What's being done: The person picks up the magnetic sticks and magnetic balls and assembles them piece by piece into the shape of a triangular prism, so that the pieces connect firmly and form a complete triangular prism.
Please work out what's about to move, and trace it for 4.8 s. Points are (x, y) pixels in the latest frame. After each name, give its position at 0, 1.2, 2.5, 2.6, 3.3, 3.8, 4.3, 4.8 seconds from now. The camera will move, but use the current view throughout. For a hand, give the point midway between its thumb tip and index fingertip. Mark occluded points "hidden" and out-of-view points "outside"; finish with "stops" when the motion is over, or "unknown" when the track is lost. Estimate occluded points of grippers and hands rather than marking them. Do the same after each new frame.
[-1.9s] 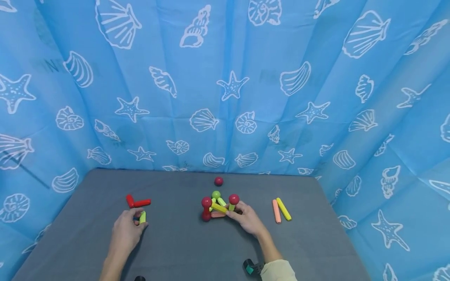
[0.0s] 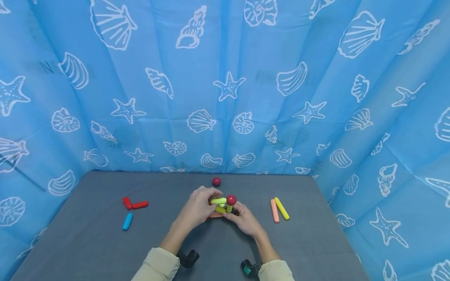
light green magnetic stick: (219, 201) (216, 204) (225, 194) stops
red magnetic stick: (140, 205) (140, 205) (145, 204) (146, 204) (189, 200) (199, 205) (223, 216) (223, 219)
left hand: (224, 201) (219, 217) (149, 201) (151, 202) (195, 198) (205, 202) (228, 215) (210, 202)
right hand: (228, 212) (234, 212) (234, 204) stops

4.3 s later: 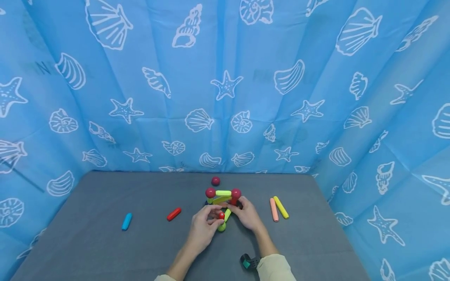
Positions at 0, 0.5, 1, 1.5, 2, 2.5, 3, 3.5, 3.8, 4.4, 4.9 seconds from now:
red magnetic stick: (221, 215) (222, 218) (221, 218) (229, 215) (230, 216) (229, 216) (228, 218) (228, 216) (229, 216) (234, 207) (233, 207)
dark red magnetic ball: (215, 181) (215, 181) (215, 181) (216, 181) (208, 177) (218, 193) (229, 208) (229, 207) (229, 207) (234, 199) (234, 199)
left hand: (226, 214) (209, 202) (211, 200) (217, 179) (213, 176) (223, 194) (234, 209) (218, 200) (217, 203) (219, 216) (218, 217)
right hand: (232, 203) (233, 206) (234, 205) (242, 202) (243, 202) (243, 202) (242, 202) (236, 218) (230, 218) (238, 213) (253, 215)

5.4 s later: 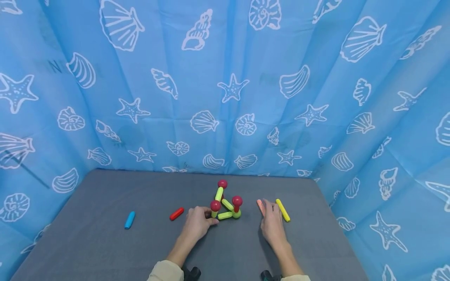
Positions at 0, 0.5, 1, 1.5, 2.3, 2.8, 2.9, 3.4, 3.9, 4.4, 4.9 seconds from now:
red magnetic stick: (176, 214) (176, 214) (176, 214) (176, 214) (176, 214) (176, 214) (176, 214) (178, 213) (206, 190) (227, 201) (228, 203)
long pink magnetic stick: (261, 206) (251, 188) (229, 193) (224, 205) (224, 208) (227, 210) (227, 210) (227, 210) (226, 210) (229, 211) (230, 211)
left hand: (220, 218) (221, 218) (220, 217) (220, 217) (221, 218) (220, 218) (219, 217) (182, 213) (210, 196) (231, 204) (229, 204)
right hand: (268, 209) (253, 189) (232, 194) (229, 207) (229, 207) (237, 214) stops

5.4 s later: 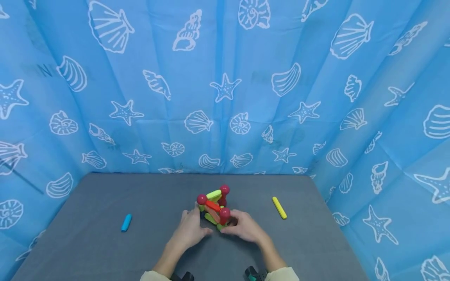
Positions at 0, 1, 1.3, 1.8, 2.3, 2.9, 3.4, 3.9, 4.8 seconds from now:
light green magnetic stick: (214, 194) (225, 191) (226, 191) (225, 192) (226, 191) (223, 189) (225, 190) stops
red magnetic stick: (224, 221) (208, 212) stops
red magnetic stick: (213, 205) (214, 194) stops
dark red magnetic ball: (225, 213) (209, 205) stops
long yellow magnetic stick: (279, 208) (279, 208) (279, 208) (270, 201) (261, 193) (225, 191) (220, 203) (218, 208) (220, 209)
left hand: (210, 217) (210, 209) (211, 208) (213, 213) (214, 214) (214, 214) (214, 214) (214, 215) (177, 207)
right hand: (225, 224) (237, 213) (250, 209) (273, 205) (265, 193) (229, 190) (223, 205) (221, 207) (229, 212)

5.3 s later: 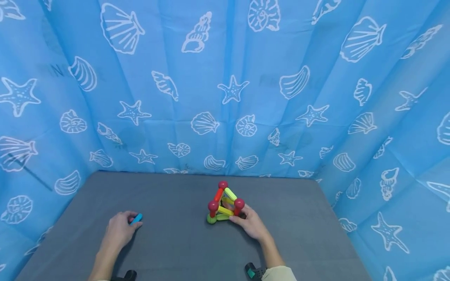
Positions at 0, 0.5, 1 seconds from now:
blue magnetic stick: (136, 219) (206, 194) (227, 203)
left hand: (146, 218) (211, 195) (235, 204)

